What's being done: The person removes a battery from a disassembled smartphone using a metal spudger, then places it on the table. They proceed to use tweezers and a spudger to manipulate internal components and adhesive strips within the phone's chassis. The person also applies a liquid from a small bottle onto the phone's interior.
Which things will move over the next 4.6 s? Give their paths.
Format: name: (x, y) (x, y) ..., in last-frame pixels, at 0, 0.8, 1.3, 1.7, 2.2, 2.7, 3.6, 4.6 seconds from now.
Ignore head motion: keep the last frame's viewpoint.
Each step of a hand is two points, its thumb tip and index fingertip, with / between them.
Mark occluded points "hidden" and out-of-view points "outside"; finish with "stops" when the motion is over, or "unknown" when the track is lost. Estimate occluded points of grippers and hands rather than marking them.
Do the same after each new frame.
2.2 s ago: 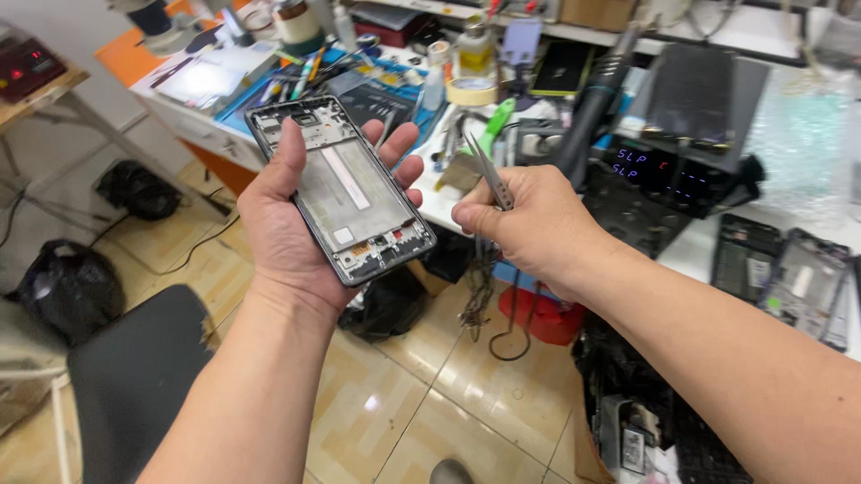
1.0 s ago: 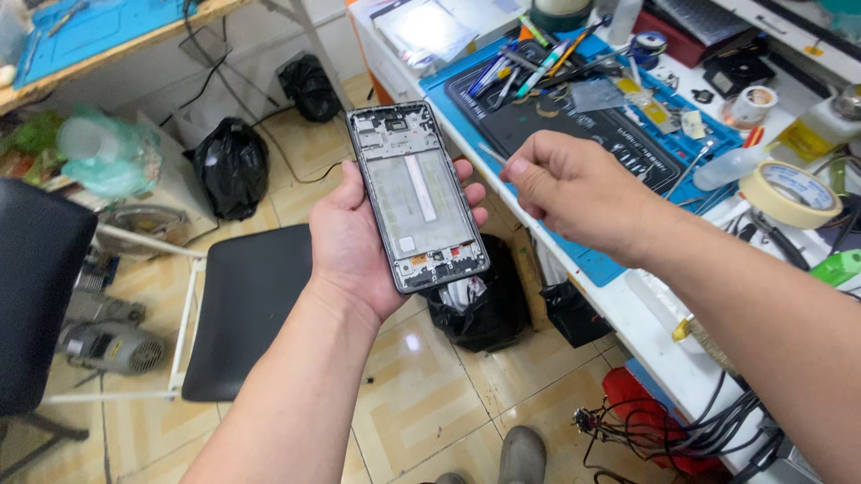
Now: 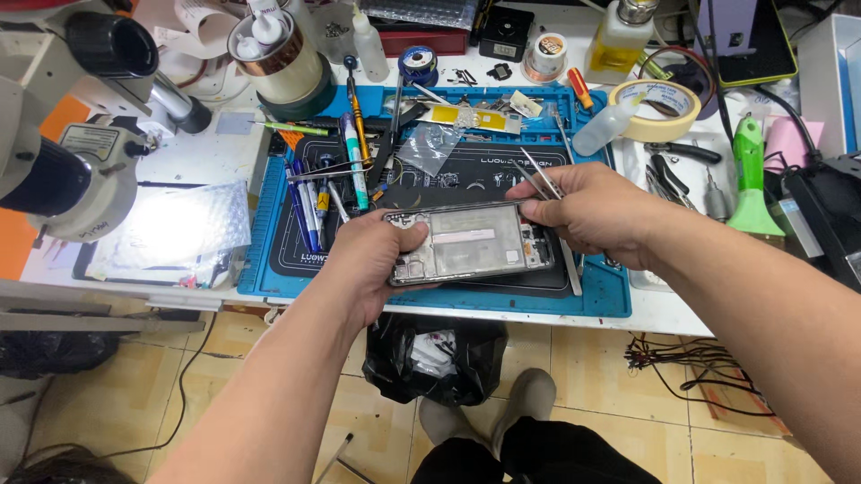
disassembled smartphone chassis: (468, 242) (448, 220) (431, 206) (425, 205) (419, 203) (426, 204) (419, 205) (428, 209)
metal tweezers: (541, 175) (573, 185) (475, 228) (456, 259) (462, 247) (471, 244) stops
left hand: (424, 220)/(428, 212) (420, 208)/(375, 203) (400, 238)/(390, 179) (399, 262)/(395, 184) (397, 258)/(390, 185) (398, 260)/(389, 191) (393, 260)/(385, 192) (389, 257)/(389, 188)
right hand: (524, 208)/(512, 201) (570, 198)/(567, 180) (478, 242)/(481, 244) (456, 268)/(468, 276) (460, 255)/(470, 271) (465, 252)/(478, 268) (465, 258)/(481, 271) (472, 248)/(488, 257)

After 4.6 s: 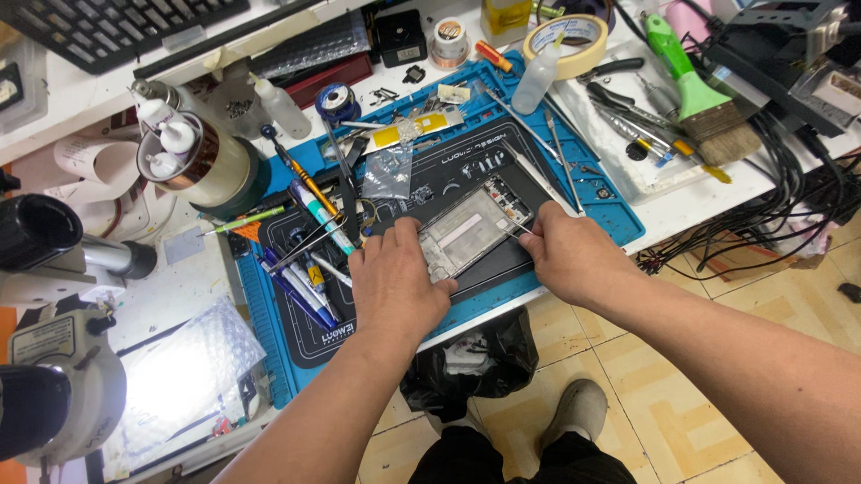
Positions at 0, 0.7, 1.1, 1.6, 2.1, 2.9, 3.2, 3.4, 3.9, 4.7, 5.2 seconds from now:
disassembled smartphone chassis: (471, 229) (381, 282) stops
metal tweezers: (519, 233) outside outside outside outside outside outside outside outside outside (644, 284)
white and gold toothbrush: hidden hidden outside outside outside outside outside outside hidden hidden (704, 441)
left hand: (452, 289)/(414, 228) outside outside outside outside outside outside outside outside (733, 397)/(721, 338) (418, 266)/(427, 266)
right hand: (519, 237)/(537, 236) outside outside outside outside outside outside outside outside outside (614, 296)/(584, 331)

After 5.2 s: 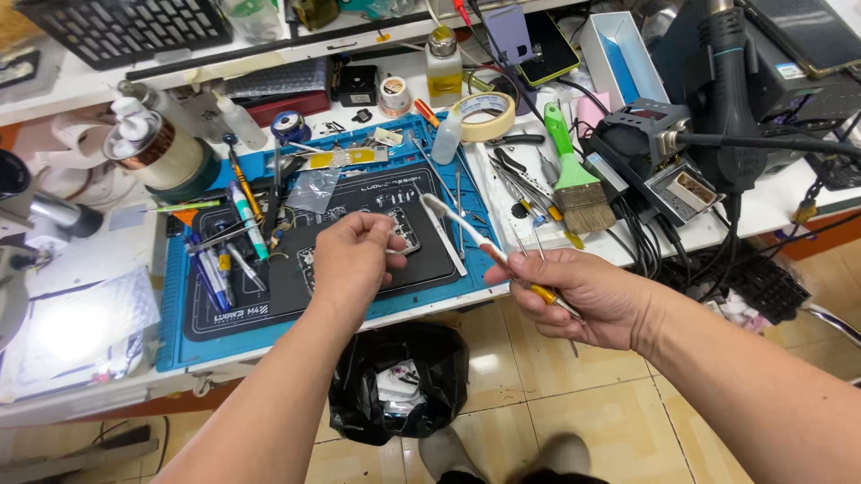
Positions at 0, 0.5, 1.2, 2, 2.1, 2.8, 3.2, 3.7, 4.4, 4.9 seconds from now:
metal tweezers: (538, 251) (547, 186) (507, 203) (452, 277) (452, 278) (451, 281) (450, 285) (447, 287) (448, 285) (443, 291)
white and gold toothbrush: (495, 251) (511, 164) (471, 166) (393, 261) (392, 260) (394, 262) (393, 265) (391, 266) (393, 266) (396, 273)
small translucent squeeze bottle: (447, 137) (447, 137) (326, 189) (301, 252) (302, 251) (309, 253) (309, 251) (308, 245) (298, 245) (308, 174)
left hand: (389, 223)/(396, 228) (426, 179)/(400, 140) (338, 217)/(311, 196) (301, 276)/(297, 243) (306, 276)/(301, 243) (312, 278)/(311, 245) (312, 278)/(312, 246) (312, 276)/(313, 242) (305, 277)/(305, 244) (331, 200)/(312, 171)
right hand: (515, 254)/(496, 285) (525, 181)/(506, 211) (485, 198)/(473, 230) (434, 276)/(422, 297) (434, 276)/(421, 296) (431, 282)/(417, 303) (429, 283)/(414, 307) (428, 287)/(412, 309) (427, 287)/(415, 310) (423, 299)/(430, 315)

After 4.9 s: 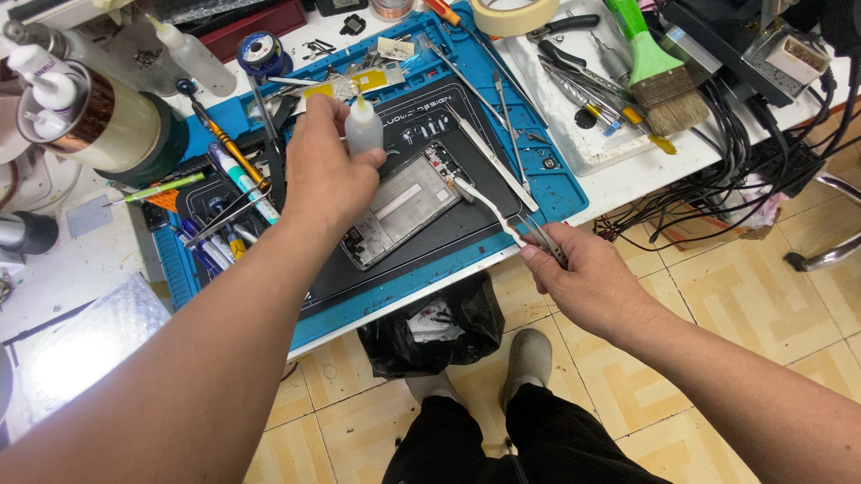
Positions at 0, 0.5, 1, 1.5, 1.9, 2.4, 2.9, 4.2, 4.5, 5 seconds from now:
disassembled smartphone chassis: (402, 206) (402, 206) (402, 206) (402, 206) (402, 206) (419, 214) stops
metal tweezers: (543, 239) (555, 230) (574, 209) (575, 200) (574, 194) (550, 214) (510, 235) (536, 151) (525, 157) (522, 161)
white and gold toothbrush: (517, 239) (545, 195) (630, 125) (649, 118) (640, 130) (498, 221) (468, 258) (474, 171) (460, 175) (459, 175)
small translucent squeeze bottle: (363, 128) outside outside outside outside stops
left hand: (376, 154)/(342, 119) (444, 25)/outside (456, 32)/outside (459, 30)/outside (432, 82)/(402, 57) (412, 264)/(362, 190) (410, 268)/(366, 198) (418, 268)/(365, 199) stops
right hand: (524, 254)/(529, 268) (531, 240)/(526, 250) (551, 213)/(545, 225) (552, 208)/(546, 222) (549, 208)/(545, 216) (530, 228)/(540, 240) (508, 250)/(526, 250) (531, 167)/(524, 146) (522, 174)/(516, 160) (521, 172)/(512, 157)

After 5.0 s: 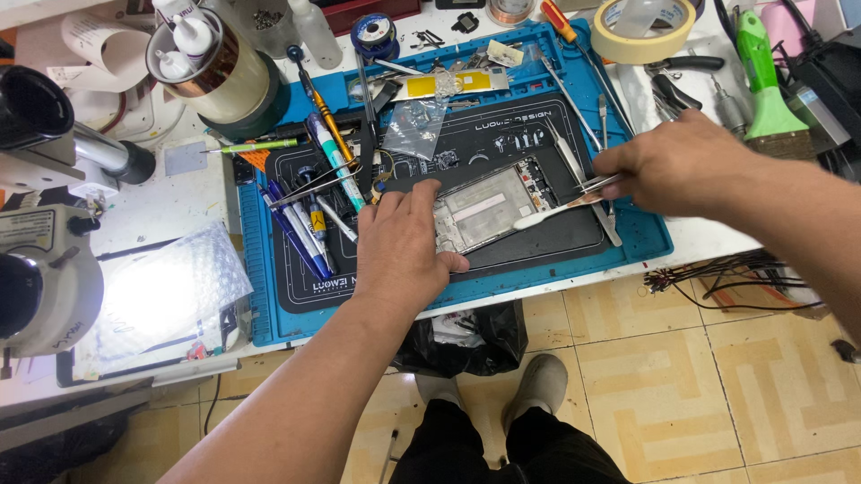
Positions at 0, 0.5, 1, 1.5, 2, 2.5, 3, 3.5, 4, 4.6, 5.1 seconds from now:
disassembled smartphone chassis: (484, 208) (487, 206) (487, 208) (489, 206) (495, 204) (503, 200) (499, 203) (474, 211) (462, 218) (463, 239) (450, 241)
metal tweezers: (601, 183) (562, 198) (582, 189) (633, 173) (669, 112) (632, 140) (584, 168) (522, 168) (540, 195) stops
white and gold toothbrush: (579, 203) (548, 213) (566, 208) (616, 190) (648, 121) (651, 107) (660, 117) stops
long metal spudger: (605, 134) (605, 134) (605, 134) (605, 134) (605, 134) (605, 134) (605, 134) (605, 134) (605, 134) (605, 134) (608, 160)
left hand: (470, 271)/(433, 188) (470, 269)/(434, 186) (469, 270)/(433, 185) (468, 270)/(433, 188) (466, 271)/(434, 189) (466, 267)/(438, 194) (459, 272)/(424, 183) (485, 261)/(407, 229) (429, 221)/(419, 231) (439, 242)/(456, 244) (442, 251)/(454, 215)
right hand: (598, 194)/(590, 176) (579, 206)/(570, 189) (592, 200)/(581, 188) (629, 184)/(620, 171) (670, 142)/(689, 141) (657, 148)/(639, 124) (600, 183)/(592, 153) (533, 194)/(534, 168) (649, 154)/(641, 145) (643, 155)/(635, 160) (620, 163)/(631, 170)

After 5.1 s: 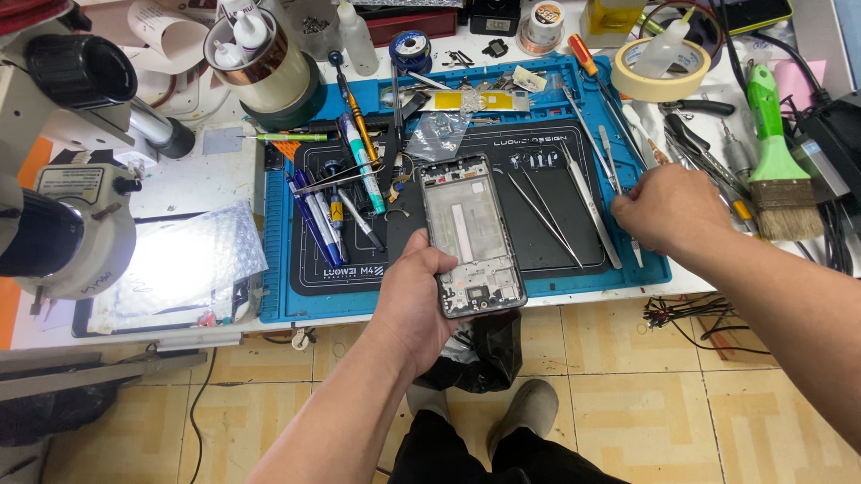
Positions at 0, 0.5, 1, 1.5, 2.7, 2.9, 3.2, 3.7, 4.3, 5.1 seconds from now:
disassembled smartphone chassis: (471, 235) (461, 196) (474, 183) (473, 165) (502, 204) (493, 208) (482, 212) (481, 218) stops
long metal spudger: (619, 195) (632, 159) (724, 239) (798, 277) (860, 148) (856, 155) (844, 151) (858, 141) outside outside
left hand: (449, 259)/(463, 228) (439, 222)/(470, 167) (458, 172)/(513, 169) (493, 155)/(531, 148) (483, 105)/(587, 168) (476, 104)/(581, 165) (462, 114)/(577, 171) (457, 125)/(572, 177) (465, 126)/(570, 180) (473, 131)/(574, 181)
right hand: (625, 206)/(634, 214) (616, 162)/(603, 159) (607, 213)/(578, 208) (622, 228)/(578, 229) (654, 114)/(627, 125) (649, 119)/(628, 126) (628, 137)/(623, 119) (611, 151)/(617, 128) (593, 165)/(607, 146) (592, 176)/(609, 155)

